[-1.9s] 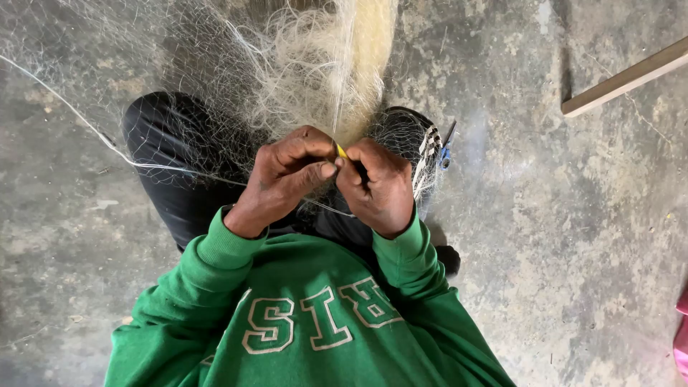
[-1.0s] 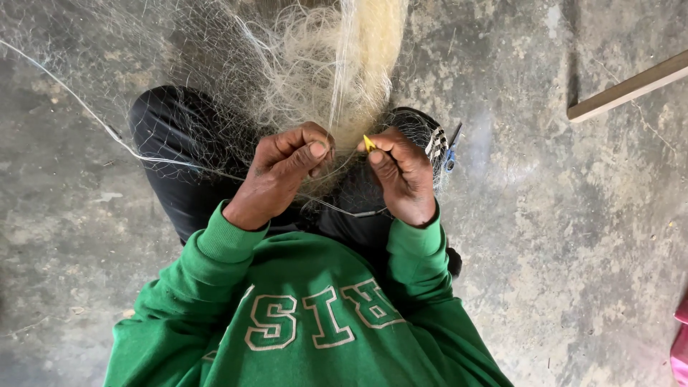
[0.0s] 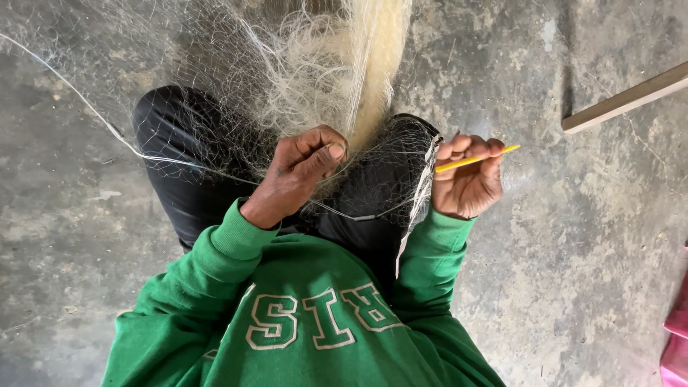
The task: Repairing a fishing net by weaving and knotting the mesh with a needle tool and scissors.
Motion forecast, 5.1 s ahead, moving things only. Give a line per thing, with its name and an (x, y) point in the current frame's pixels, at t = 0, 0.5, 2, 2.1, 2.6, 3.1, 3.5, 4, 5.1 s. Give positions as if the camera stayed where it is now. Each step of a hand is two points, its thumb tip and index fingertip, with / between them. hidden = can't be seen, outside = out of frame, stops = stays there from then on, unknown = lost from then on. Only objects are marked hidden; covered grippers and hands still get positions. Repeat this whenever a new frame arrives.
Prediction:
yellow netting needle: (475, 159) (494, 172) (511, 181) (479, 180) (358, 161) (350, 162) (326, 156) (300, 151) (311, 167)
translucent white fishing net: (317, 81) (312, 84) (315, 83) (318, 82) (309, 78) (292, 79) (296, 77) (309, 79) (316, 91)
left hand: (334, 144)/(348, 154) (336, 152)/(346, 160) (328, 155)/(338, 163) (336, 161)/(346, 164) (342, 166)/(339, 168) (334, 166)/(330, 171) (315, 165)/(315, 168) (305, 162)/(305, 171) (278, 156)/(283, 169)
right hand: (498, 160)/(497, 152) (517, 172)/(520, 165) (525, 183)/(523, 179) (490, 183)/(471, 180) (361, 164)/(364, 162) (351, 162)/(357, 162) (327, 158)/(332, 158) (304, 152)/(298, 140) (322, 162)/(320, 155)

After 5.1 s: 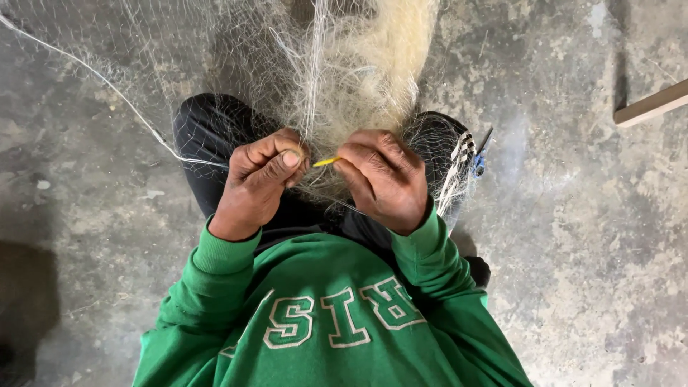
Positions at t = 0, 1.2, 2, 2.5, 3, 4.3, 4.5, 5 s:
yellow netting needle: (327, 162) (320, 310) (317, 159) (382, 192) (314, 167) (303, 341) (313, 304) (307, 175)
left hand: (297, 153)/(302, 166) (294, 166)/(300, 181) (315, 171)/(321, 179) (294, 149)/(298, 163) (291, 151)/(297, 166) (312, 188)/(294, 175) (267, 173)/(279, 171) (268, 180)/(283, 183)
right hand: (337, 157)/(335, 150) (326, 310)/(309, 313) (322, 169)/(320, 153) (381, 194)/(364, 174) (324, 159)/(324, 164) (310, 345)/(294, 354) (322, 304)/(293, 311) (317, 174)/(312, 174)

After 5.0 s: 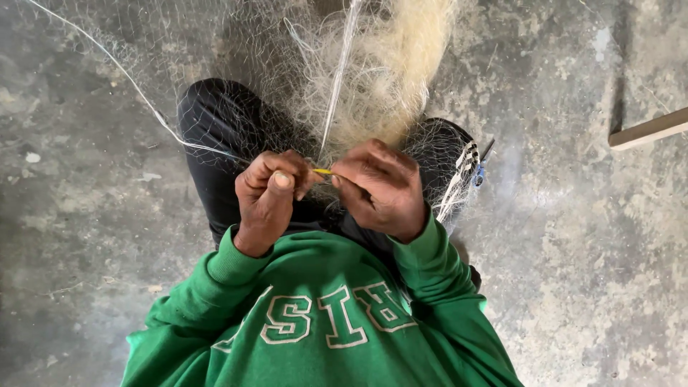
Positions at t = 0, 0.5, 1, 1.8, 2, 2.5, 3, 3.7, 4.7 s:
yellow netting needle: (324, 172) (312, 180) (341, 176) (488, 314) (571, 322) (367, 178) (414, 192) (376, 182) (304, 202)
translucent white fishing net: (346, 88) (351, 85) (352, 84) (355, 91) (357, 90) (370, 85) (375, 94) (349, 94) (317, 104)
left hand: (281, 174)/(294, 177) (296, 159)/(321, 177) (309, 167)/(328, 173) (339, 159)/(330, 156) (331, 148)/(326, 156) (330, 168)/(320, 137) (287, 144)/(278, 130) (200, 169)/(194, 143) (222, 163)/(205, 161)
right hand: (334, 172)/(329, 172) (318, 185)/(315, 173) (338, 191)/(334, 175) (515, 331)/(495, 319) (597, 315)/(586, 339) (365, 185)/(359, 180) (422, 191)/(408, 188) (387, 175)/(372, 175) (307, 201)/(300, 198)

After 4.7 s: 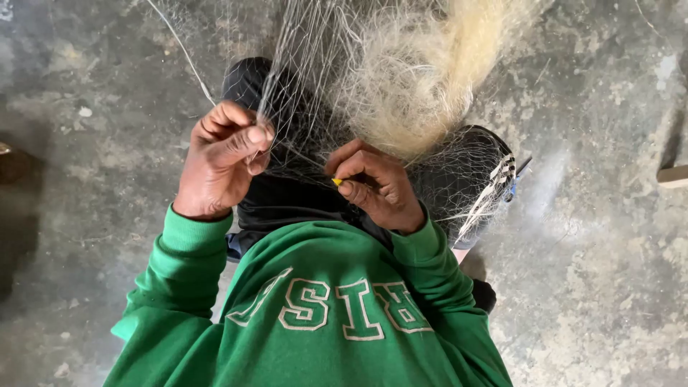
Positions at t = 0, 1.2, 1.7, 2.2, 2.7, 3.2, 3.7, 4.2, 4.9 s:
yellow netting needle: (338, 182) (346, 160) (322, 155) (313, 160) (334, 271) (382, 354) (321, 294) (324, 142) (326, 197)
translucent white fishing net: (365, 86) (374, 80) (376, 86) (375, 86) (380, 86) (382, 88) (382, 89) (378, 84) (375, 86)
left hand: (263, 133)/(247, 129) (289, 161)/(276, 151) (295, 166)/(284, 150) (298, 169)/(289, 147) (302, 156)/(297, 142) (321, 147)/(308, 150) (310, 141)/(312, 144) (303, 140)/(310, 161) (312, 142)/(313, 172)
right hand: (341, 181)/(333, 178) (348, 164)/(346, 160) (329, 156)/(329, 156) (315, 169)/(314, 143) (325, 263)/(332, 274) (394, 345)/(374, 333) (345, 293)/(326, 284) (328, 143)/(330, 144) (322, 214)/(317, 218)

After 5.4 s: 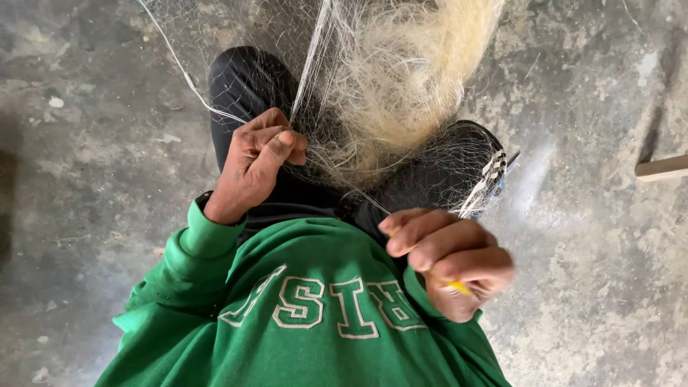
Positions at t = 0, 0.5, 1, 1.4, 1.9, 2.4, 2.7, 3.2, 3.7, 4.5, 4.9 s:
yellow netting needle: (457, 286) (367, 350) (334, 341) (332, 167) (321, 158) (319, 167) (318, 338) (333, 181) (335, 172) (494, 282) (477, 315)
left hand: (289, 135)/(307, 153) (285, 142)/(303, 155) (313, 170)/(304, 151) (297, 146)/(310, 164) (304, 150)/(313, 176) (309, 151)/(302, 179) (296, 128)/(308, 145) (315, 159)/(320, 150) (324, 168)/(334, 160) (326, 152)/(334, 153) (334, 152)/(336, 147)
right hand: (462, 281)/(441, 276) (375, 336)/(359, 338) (342, 335)/(327, 334) (345, 166)/(337, 167) (326, 159)/(327, 157) (309, 182)/(305, 178) (334, 327)/(311, 327) (344, 187)/(336, 181) (337, 169)/(339, 171) (515, 298)/(512, 298) (485, 310)/(472, 314)

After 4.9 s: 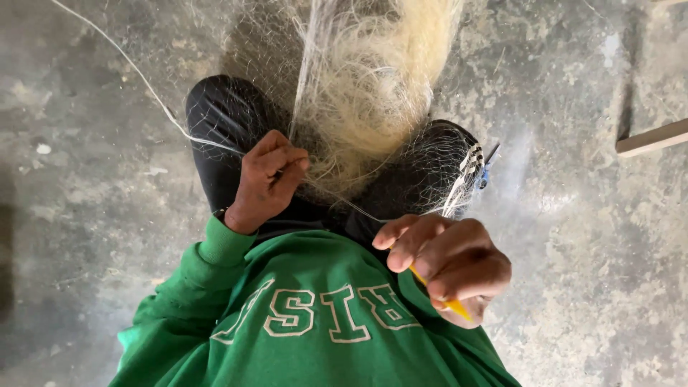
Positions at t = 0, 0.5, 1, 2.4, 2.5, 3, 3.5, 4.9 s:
yellow netting needle: (439, 293) (428, 272) (318, 194) (205, 154) (195, 155) (201, 152) (266, 159) (272, 167)
blue-handled scissors: (486, 170) (486, 170) (486, 170) (479, 170) (478, 170) (493, 171) (355, 220) (457, 184)
translucent white fishing net: (339, 88) (351, 72) (356, 71) (349, 49) (341, 51) (340, 60) (326, 77) (334, 80)
left hand: (307, 160)/(308, 155) (320, 156)/(317, 152) (214, 129)/(294, 148) (81, 129)/(175, 120) (72, 140)/(166, 138) (82, 130)/(182, 123) (198, 134)/(283, 139) (223, 133)/(279, 142)
right hand: (445, 288)/(435, 294) (435, 274)/(421, 277) (330, 195)/(332, 193) (485, 182)/(482, 172) (482, 185)/(480, 177) (489, 182)/(491, 170) (362, 248)/(340, 208) (442, 194)/(441, 179)

